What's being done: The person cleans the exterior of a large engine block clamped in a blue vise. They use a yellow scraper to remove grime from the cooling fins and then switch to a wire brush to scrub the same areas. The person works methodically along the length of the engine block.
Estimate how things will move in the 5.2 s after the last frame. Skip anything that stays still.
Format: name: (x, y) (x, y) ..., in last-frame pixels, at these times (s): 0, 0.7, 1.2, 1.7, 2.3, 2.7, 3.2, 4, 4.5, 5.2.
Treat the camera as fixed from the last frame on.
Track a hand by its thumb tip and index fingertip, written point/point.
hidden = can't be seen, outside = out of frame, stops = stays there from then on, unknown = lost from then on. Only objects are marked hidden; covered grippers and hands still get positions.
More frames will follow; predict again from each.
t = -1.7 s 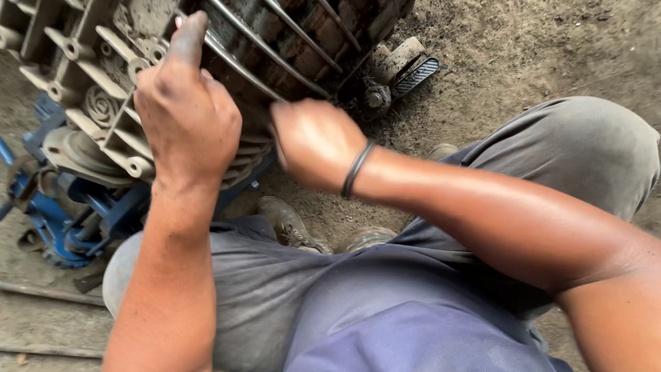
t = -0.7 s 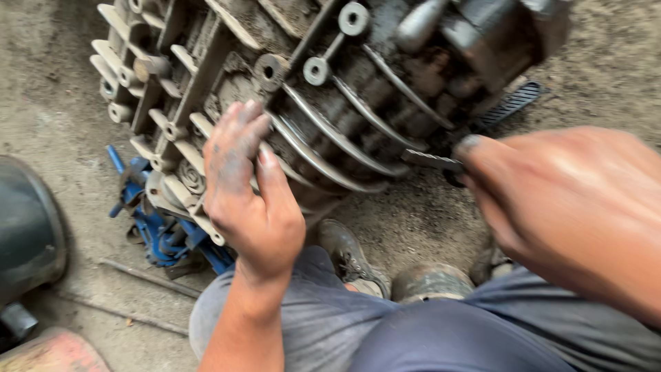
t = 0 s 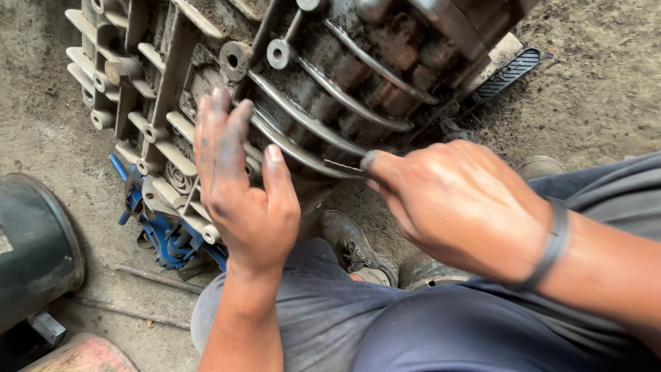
yellow hacksaw blade scraper: (349, 169) (364, 183) (359, 183) (330, 172) (316, 174) (314, 174) (306, 176) (309, 194) (315, 171) (564, 194)
left hand: (265, 151)/(246, 111) (245, 134)/(225, 101) (241, 130)/(225, 99) (237, 131)/(224, 103) (231, 132)/(219, 102) (226, 135)/(213, 101) (222, 133)/(213, 99) stops
right hand: (377, 187)/(395, 185) (374, 209)/(396, 211) (382, 210)/(403, 212) (354, 203)/(377, 203) (322, 195)/(354, 198) (327, 196)/(360, 198) (342, 191)/(358, 192) (397, 205)/(316, 175) (393, 190)/(330, 162) (384, 182)/(327, 160)

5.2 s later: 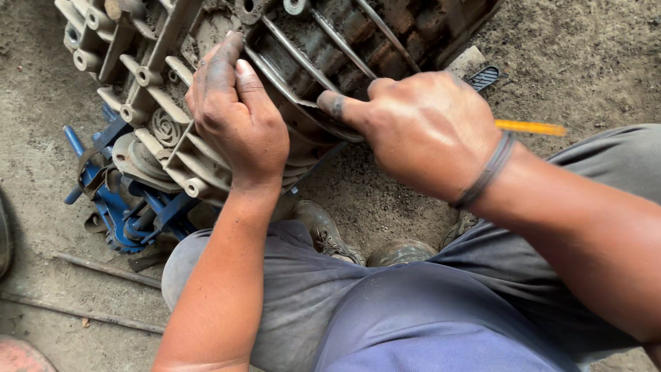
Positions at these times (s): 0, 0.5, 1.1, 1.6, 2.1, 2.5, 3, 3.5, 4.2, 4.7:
yellow hacksaw blade scraper: (511, 125) (515, 142) (503, 130) (497, 133) (519, 144) (525, 147) (482, 136) (521, 114) (311, 106) (306, 101)
left hand: (239, 65)/(237, 39) (235, 65)/(235, 40) (233, 62)/(234, 39) (230, 60)/(231, 39) (227, 59)/(233, 36) (229, 59)/(231, 37) (226, 59)/(234, 39) (222, 62)/(230, 42) stops
right hand: (375, 119)/(328, 101) (381, 132)/(332, 107) (373, 120)/(319, 98) (365, 116)/(305, 86) (379, 134)/(320, 99) (378, 128)/(323, 97) (340, 111)/(296, 72) (359, 109)/(309, 84) (379, 125)/(328, 103) (381, 121)/(323, 91)

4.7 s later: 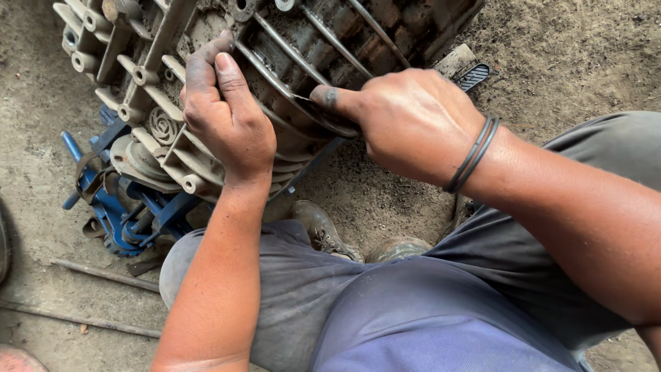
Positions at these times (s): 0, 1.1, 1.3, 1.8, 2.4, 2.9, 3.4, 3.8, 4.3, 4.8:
yellow hacksaw blade scraper: (301, 97) (443, 85) (276, 40) (286, 87) (309, 102) (290, 116) (317, 133) (301, 108) (276, 69) (307, 94)
left hand: (218, 56)/(226, 34) (289, 88)/(304, 81) (284, 64)/(278, 64) (301, 76)/(294, 92) (316, 83)/(308, 99) (315, 82)/(301, 91) (311, 89)/(305, 94) (312, 85)/(306, 94) (323, 89)/(314, 93) (313, 93)/(301, 85)
right hand: (373, 115)/(316, 88) (368, 50)/(327, 81) (372, 25)/(346, 33) (355, 49)/(345, 30) (342, 68)/(337, 57) (348, 68)/(342, 49) (302, 121)/(270, 112) (302, 123)/(286, 118) (305, 110)/(299, 93) (313, 118)/(305, 103)

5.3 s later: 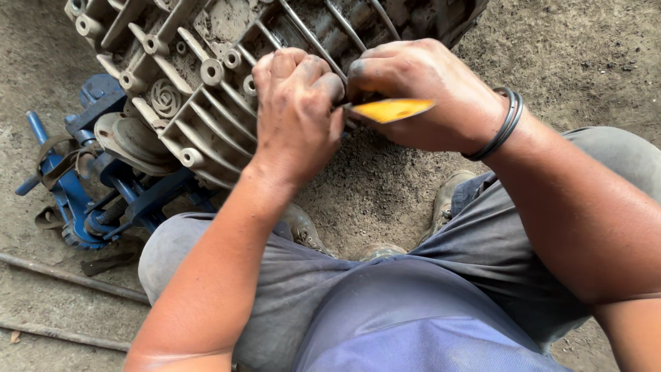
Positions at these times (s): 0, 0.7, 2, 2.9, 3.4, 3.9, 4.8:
yellow hacksaw blade scraper: (382, 110) (441, 124) (403, 176) (400, 175) (400, 179) (399, 191) (367, 183)
left hand: (338, 92)/(335, 90) (280, 53)/(268, 47) (273, 57)/(262, 46) (269, 52)/(256, 45) stops
right hand: (360, 115)/(364, 96) (357, 109)/(364, 107) (343, 121)/(349, 123) (337, 122)/(342, 124) (347, 124)/(353, 131) (353, 118)/(359, 121) (331, 121)/(341, 130)

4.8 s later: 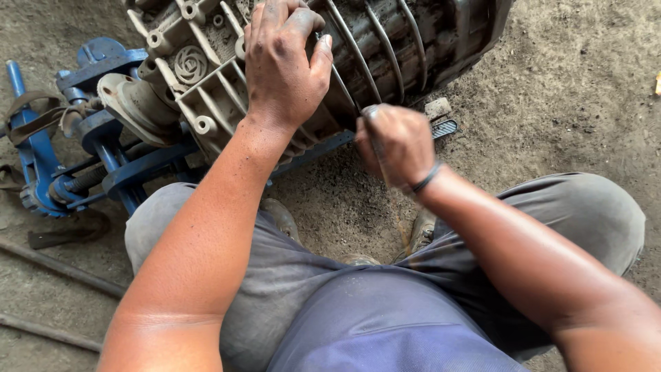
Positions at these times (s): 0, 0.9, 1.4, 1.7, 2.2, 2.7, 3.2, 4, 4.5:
yellow hacksaw blade scraper: (387, 181) (406, 153) (418, 153) (447, 92) (388, 10) outside (354, 65) (419, 21) (327, 29)
left hand: (326, 39)/(317, 34) (319, 41)/(313, 37) (318, 35)/(314, 34) (312, 33)/(313, 36) (304, 25)/(310, 23) (303, 25)/(308, 27) (299, 30)/(307, 20) (370, 84)/(361, 38) (344, 40)/(334, 39)
right hand: (367, 116)/(372, 127) (363, 89)/(370, 95) (357, 99)/(365, 107) (361, 78)/(376, 87) (359, 64)/(374, 69) (356, 66)/(377, 75) (337, 80)/(349, 81) (343, 79)/(359, 72) (348, 78)/(355, 74)

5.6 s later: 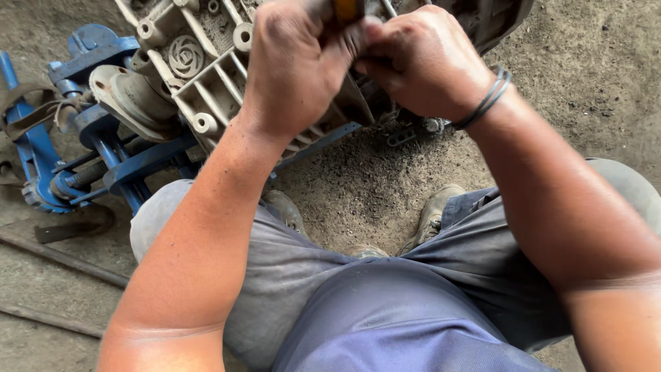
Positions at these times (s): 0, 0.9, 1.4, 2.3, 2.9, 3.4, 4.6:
yellow hacksaw blade scraper: (348, 10) (349, 4) (382, 19) (424, 112) (418, 160) (412, 177) hidden
left hand: (371, 24)/(365, 33) (376, 21)/(359, 21) (394, 53)/(387, 45) (402, 106)/(407, 96) (405, 125)/(387, 145) (393, 101)/(381, 122) (399, 96)/(380, 121)
right hand: (366, 68)/(374, 61) (368, 67)/(372, 64) (376, 77)/(378, 70) (431, 88)/(416, 115) (404, 122)/(394, 127) (388, 114)/(384, 138) (393, 103)/(392, 123)

